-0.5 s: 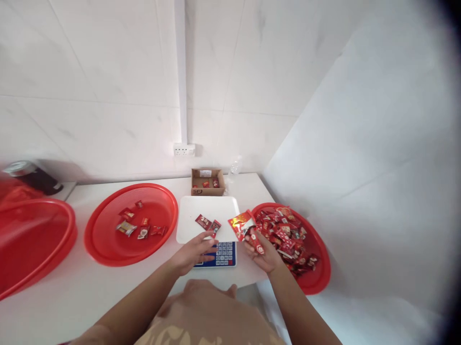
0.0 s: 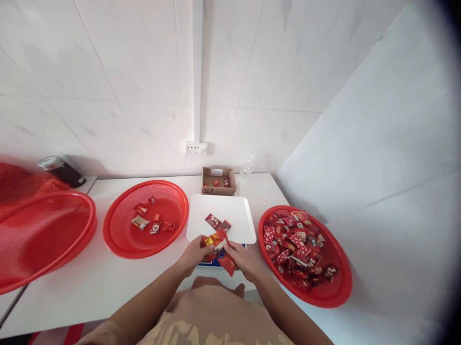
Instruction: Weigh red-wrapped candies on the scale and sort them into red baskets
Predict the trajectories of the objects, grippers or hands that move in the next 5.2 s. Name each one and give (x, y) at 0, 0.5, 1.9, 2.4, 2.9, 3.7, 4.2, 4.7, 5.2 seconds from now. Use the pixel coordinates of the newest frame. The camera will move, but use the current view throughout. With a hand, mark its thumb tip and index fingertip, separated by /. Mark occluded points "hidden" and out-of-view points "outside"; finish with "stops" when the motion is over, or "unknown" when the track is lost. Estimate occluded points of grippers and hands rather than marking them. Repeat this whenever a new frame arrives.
red and yellow snack packet: (215, 240) (203, 226) (207, 220) stops
plain red candy packet: (228, 263) (235, 264) (195, 248) (187, 253) (182, 250) (173, 258) (178, 258) (183, 262) (180, 262)
red polka-dot candy: hidden hidden hidden hidden hidden (229, 215) (233, 212) (291, 262) hidden
left hand: (216, 244)/(210, 243) (206, 237)/(211, 229) (192, 239)/(196, 239) (192, 239)/(190, 248) (187, 237)/(186, 244) (178, 243)/(177, 250) (183, 243)/(182, 251) (191, 243)/(190, 248) (189, 245)/(189, 249)
right hand: (222, 243)/(220, 246) (232, 243)/(230, 245) unknown

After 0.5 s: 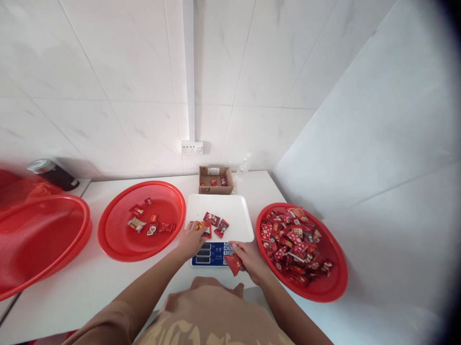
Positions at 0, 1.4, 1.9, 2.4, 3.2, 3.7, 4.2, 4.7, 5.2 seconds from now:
plain red candy packet: (233, 263) (193, 248) (184, 254) (180, 251) (171, 259) (176, 260) (180, 263) (178, 263) (128, 234)
red polka-dot candy: hidden hidden hidden hidden (226, 214) (230, 211) (288, 259) hidden hidden
left hand: (204, 237)/(208, 228) (190, 240)/(193, 240) (189, 239)/(187, 249) (185, 238)/(184, 244) (175, 244)/(174, 252) (180, 244)/(180, 252) (189, 243)/(188, 248) (187, 245)/(186, 250) (131, 218)/(135, 206)

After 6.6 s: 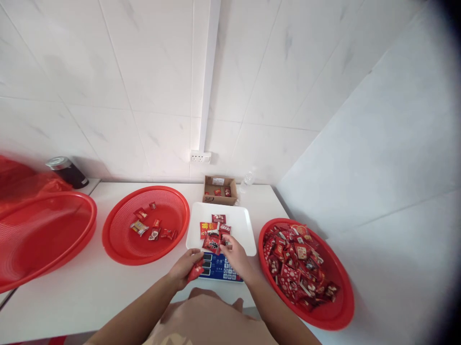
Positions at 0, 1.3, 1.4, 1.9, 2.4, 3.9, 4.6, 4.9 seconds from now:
plain red candy packet: (195, 271) (187, 278) (186, 277) (182, 276) (185, 276) (200, 273) (215, 271) (211, 270)
square red candy packet: (212, 242) (214, 238) (215, 238) (222, 239) stops
left hand: (206, 251)/(203, 253) (200, 256)/(199, 258) (199, 256)/(199, 258) (194, 253)/(195, 255) (198, 254)/(197, 258) (198, 260)/(197, 255) (217, 266)/(221, 270) (215, 264)/(220, 267)
right hand: (221, 245)/(220, 238) (215, 254)/(211, 242) (216, 252)/(213, 243) (217, 225)/(218, 213) (224, 223)/(222, 216) (216, 256)/(214, 242) (216, 265)/(215, 272) (214, 267)/(212, 267)

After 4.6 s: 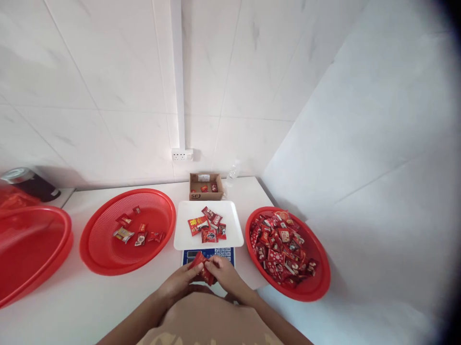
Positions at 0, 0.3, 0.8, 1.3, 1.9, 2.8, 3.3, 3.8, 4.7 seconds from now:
dark red candy packet: (221, 231) (221, 231) (221, 231) (221, 231) (221, 231) (213, 234) stops
plain red candy packet: (202, 267) (199, 267) (193, 262) (184, 264) (187, 264) (183, 268) (182, 271) (180, 271) (177, 274)
square red candy packet: (209, 235) (209, 235) (209, 235) (209, 234) (197, 259) hidden hidden hidden hidden
left hand: (203, 262)/(209, 265) (202, 261)/(208, 262) (194, 254)/(196, 255) (185, 255)/(188, 257) (193, 253)/(196, 252) (189, 256)/(191, 255) (189, 256)/(192, 256) (187, 257)/(190, 257) (184, 258)/(187, 260)
right hand: (203, 261)/(204, 268) (201, 264)/(200, 264) (211, 255)/(210, 252) (215, 240)/(209, 230) (195, 261)/(196, 256) (210, 248)/(208, 237) (272, 245)/(272, 237) (276, 249)/(276, 245) (225, 235)/(226, 226)

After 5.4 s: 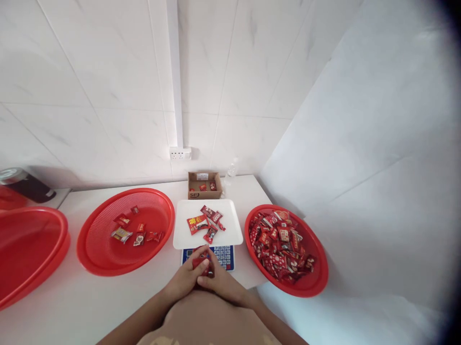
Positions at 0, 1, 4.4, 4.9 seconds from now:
red basket with a few candies: (127, 231) (127, 231) hidden (12, 246)
plain red candy packet: (202, 263) (208, 273) hidden hidden
left hand: (207, 259)/(208, 246) (210, 274)/(203, 246) unknown
right hand: (200, 279)/(201, 246) (206, 273)/(204, 264) (254, 262)/(256, 256) (255, 262)/(256, 255)

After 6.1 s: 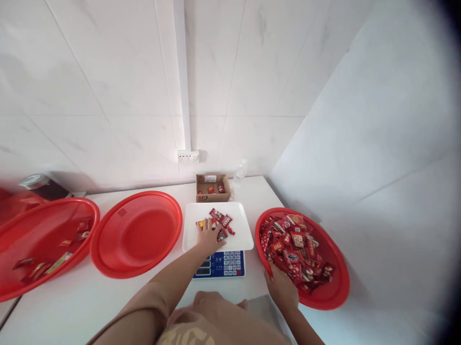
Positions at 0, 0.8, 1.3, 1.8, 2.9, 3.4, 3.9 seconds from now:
dark red candy packet: (222, 236) (177, 246) (140, 254) stops
red and yellow snack packet: (202, 225) (171, 230) (144, 234) stops
left hand: (226, 242)/(221, 225) (167, 240)/(161, 222) (178, 250)/(174, 234) (189, 253)/(189, 238) (202, 237)/(214, 250) (202, 239)/(211, 256) (175, 227)/(178, 236)
right hand: (268, 269)/(268, 262) (236, 246)/(237, 232) (215, 222)/(218, 214) (211, 219)/(210, 214) (204, 250)/(203, 246) (193, 270)/(195, 243) (224, 258)/(223, 237)

